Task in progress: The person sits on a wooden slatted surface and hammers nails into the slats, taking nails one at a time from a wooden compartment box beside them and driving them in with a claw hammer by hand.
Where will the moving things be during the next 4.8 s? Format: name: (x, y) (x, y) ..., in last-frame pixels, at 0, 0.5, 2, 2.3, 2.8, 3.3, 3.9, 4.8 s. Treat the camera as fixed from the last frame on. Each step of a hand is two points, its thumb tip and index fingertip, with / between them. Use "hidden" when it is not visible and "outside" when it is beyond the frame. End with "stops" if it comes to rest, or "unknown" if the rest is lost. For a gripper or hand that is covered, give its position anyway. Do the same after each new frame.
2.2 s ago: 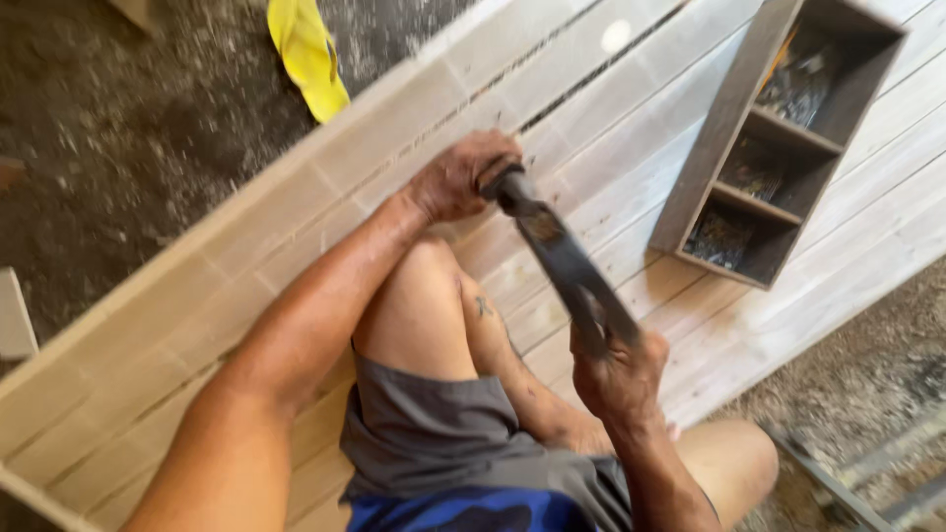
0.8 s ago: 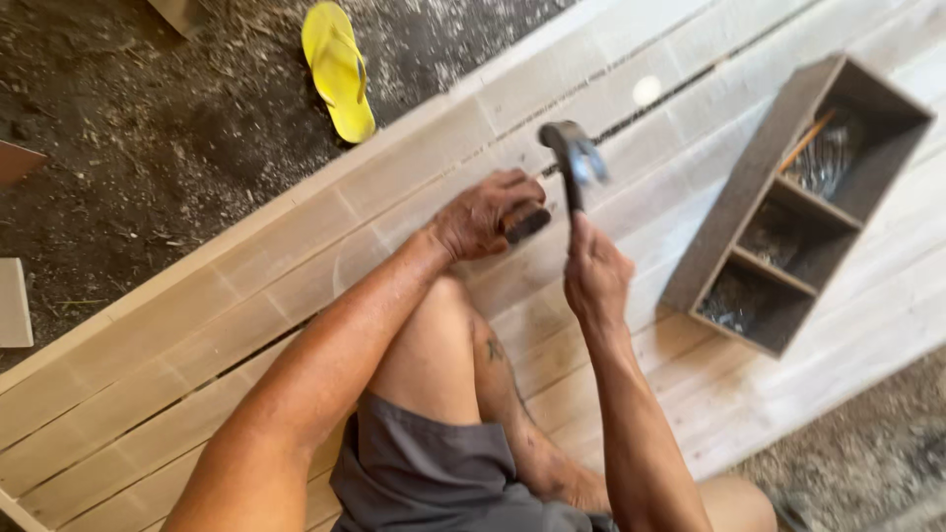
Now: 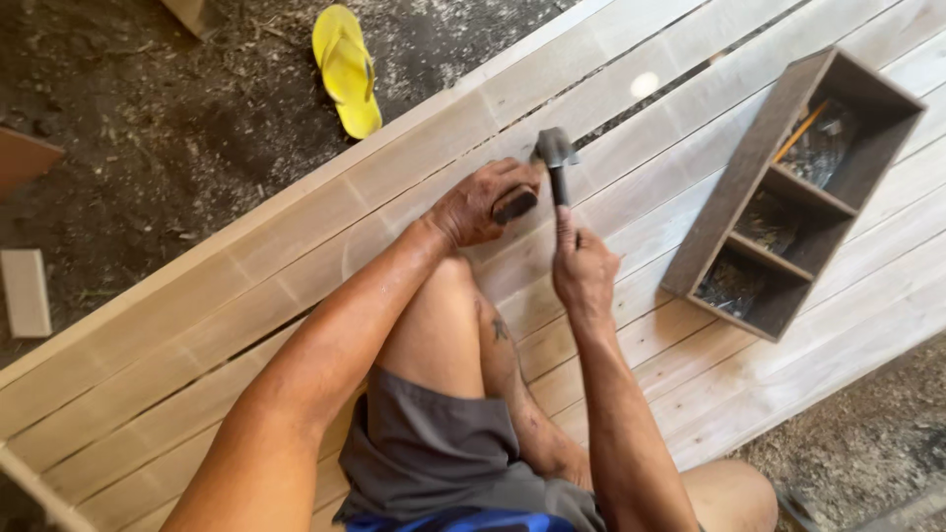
claw hammer with black handle: (557, 171) (633, 331) (811, 380) (579, 214) (577, 215) (614, 260) (715, 377) (711, 317)
dark reddish-brown wooden wedge: (514, 204) (506, 198) (557, 262) (554, 261) (552, 261) (507, 231) (622, 220) (649, 232)
left hand: (518, 207)/(534, 185) (534, 221)/(538, 201) (557, 256)/(566, 245) (566, 257)/(565, 244) (568, 251)/(569, 235) (545, 249)/(550, 233) (630, 240)/(641, 226) (644, 238)/(669, 222)
right hand: (564, 215)/(559, 255) (629, 362)/(612, 399) (727, 443)/(670, 393) (591, 252)/(590, 283) (587, 259)/(588, 280) (618, 299)/(597, 334) (705, 423)/(654, 439) (719, 374)/(685, 393)

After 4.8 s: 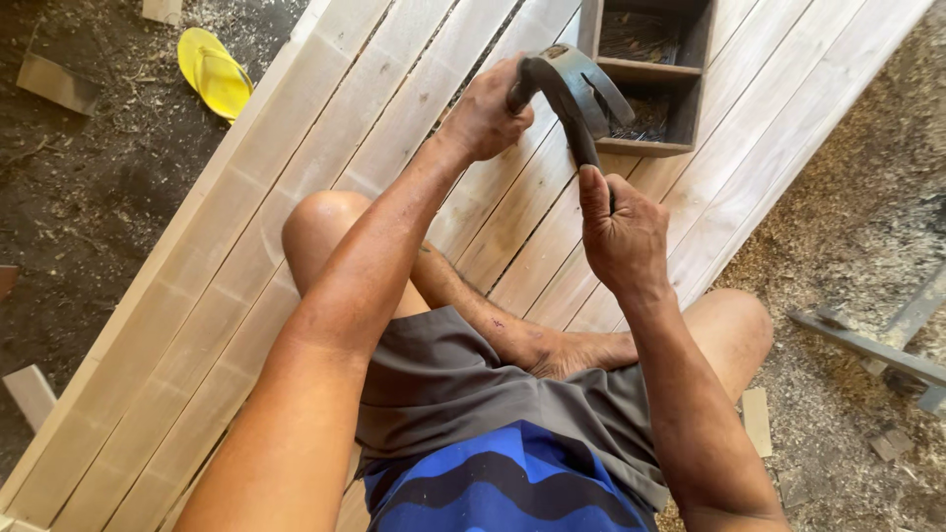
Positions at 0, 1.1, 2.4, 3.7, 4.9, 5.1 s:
claw hammer with black handle: (573, 121) (693, 112) (594, 121) (493, 152) (618, 229) (664, 241)
dark reddish-brown wooden wedge: (522, 89) (524, 85) (499, 105) (502, 84) (494, 188) (514, 217)
left hand: (521, 98)/(533, 69) (559, 105)/(539, 67) (548, 111)/(579, 78) (540, 106)/(562, 86) (506, 191)/(509, 170) (514, 214)/(522, 188)
right hand: (595, 167)/(596, 213) (647, 187)/(626, 227) (605, 181)/(604, 235) (501, 185)/(521, 218) (629, 268)/(614, 314) (679, 319)/(642, 335)

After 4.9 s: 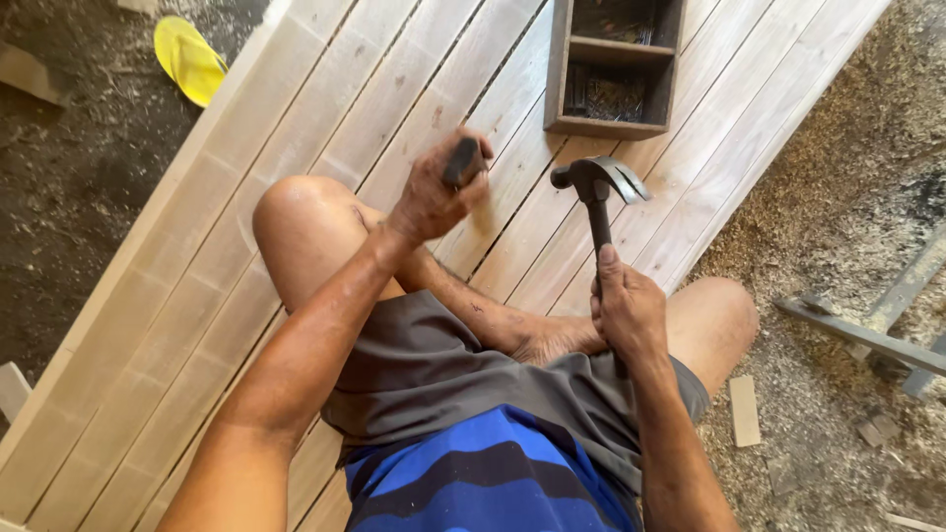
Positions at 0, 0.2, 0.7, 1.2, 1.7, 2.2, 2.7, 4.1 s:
claw hammer with black handle: (597, 210) (641, 218) (603, 285) (556, 264) (552, 195) (548, 188) (551, 178) (563, 175)
dark reddish-brown wooden wedge: (466, 163) (487, 192) (502, 208) stops
left hand: (484, 171)/(485, 150) (492, 195)/(499, 168) (501, 211)/(515, 183) (489, 205)/(505, 173) (607, 99)/(600, 106) (602, 106)/(604, 104) (461, 89)/(466, 81) (500, 155)/(497, 150)
right hand: (608, 249)/(595, 297) (655, 295)/(621, 314) (611, 339)/(600, 327) (584, 302)/(583, 314) (559, 207)/(576, 226) (556, 204)/(572, 226) (562, 200)/(577, 227) (571, 229)/(567, 241)

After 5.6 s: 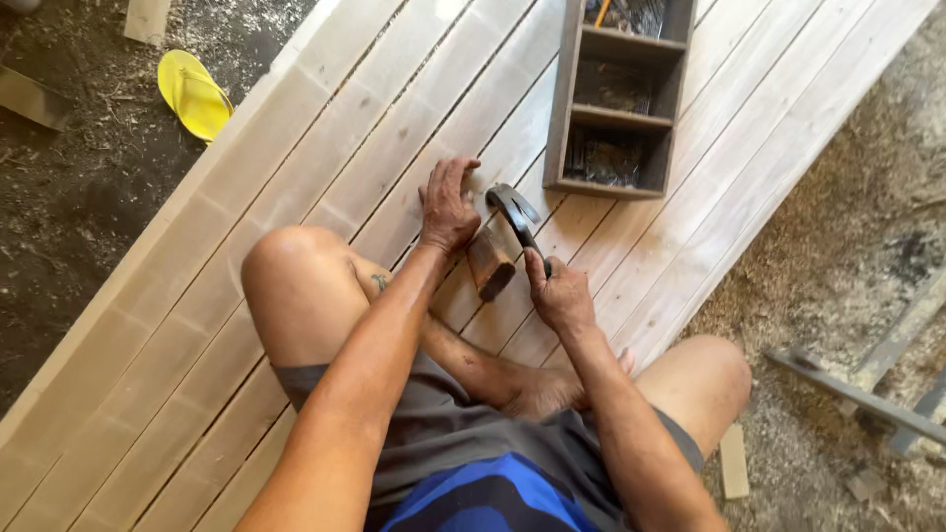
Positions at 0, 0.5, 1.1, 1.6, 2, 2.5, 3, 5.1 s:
claw hammer with black handle: (519, 225) (609, 263) (628, 280) (607, 229) (611, 214) (636, 163) (616, 93) (769, 211)
dark reddish-brown wooden wedge: (491, 263) (491, 263) (491, 263) (531, 231) (346, 68) (227, 241) (234, 246) (674, 124)
wooden three-compartment box: (621, 81) (619, 103) hidden hidden hidden hidden outside outside
left hand: (465, 195)/(473, 166) (553, 164)/(513, 189) (602, 105)/(606, 99) (537, 240)/(530, 225) (380, 85)/(323, 58) (255, 223)/(197, 218) (269, 229)/(214, 228) unknown
right hand: (530, 252)/(542, 275) (618, 290)/(632, 327) (637, 306)/(637, 345) (611, 256)/(616, 293) (613, 236)/(620, 279) (649, 184)/(660, 241) (629, 107)/(667, 169) (779, 235)/(740, 276)

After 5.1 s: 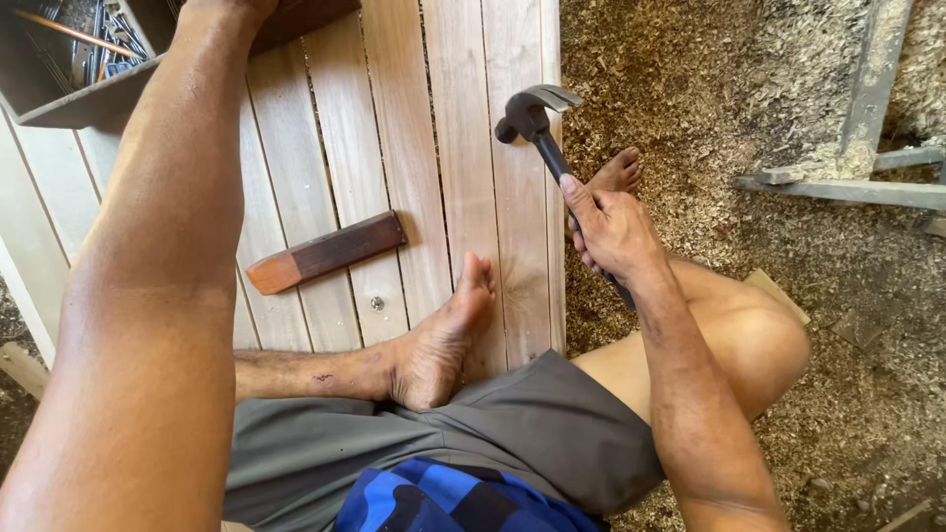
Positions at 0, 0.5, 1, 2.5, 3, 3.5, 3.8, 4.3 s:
claw hammer with black handle: (550, 151) (574, 166) (569, 185) (437, 103) (461, 116) (467, 118) (523, 108) (531, 153)
right hand: (570, 182)/(578, 231) (591, 209)/(593, 238) (585, 236)/(589, 250) (462, 133)/(499, 165) (486, 145)/(516, 177) (499, 149)/(523, 184) (526, 160)/(552, 190) (559, 216)/(560, 231)

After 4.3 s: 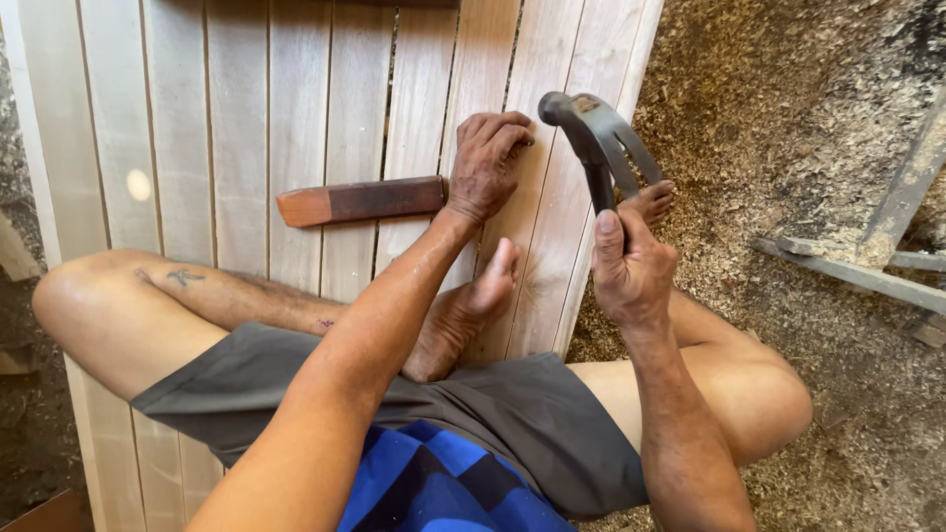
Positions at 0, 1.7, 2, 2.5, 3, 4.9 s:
claw hammer with black handle: (596, 160) (493, 86) (508, 93) (527, 141) (519, 156) (446, 82)
right hand: (609, 228)/(598, 244) (509, 117)/(545, 160) (524, 122)/(550, 167) (549, 181)/(558, 216) (539, 203)/(551, 234) (463, 115)/(506, 155)

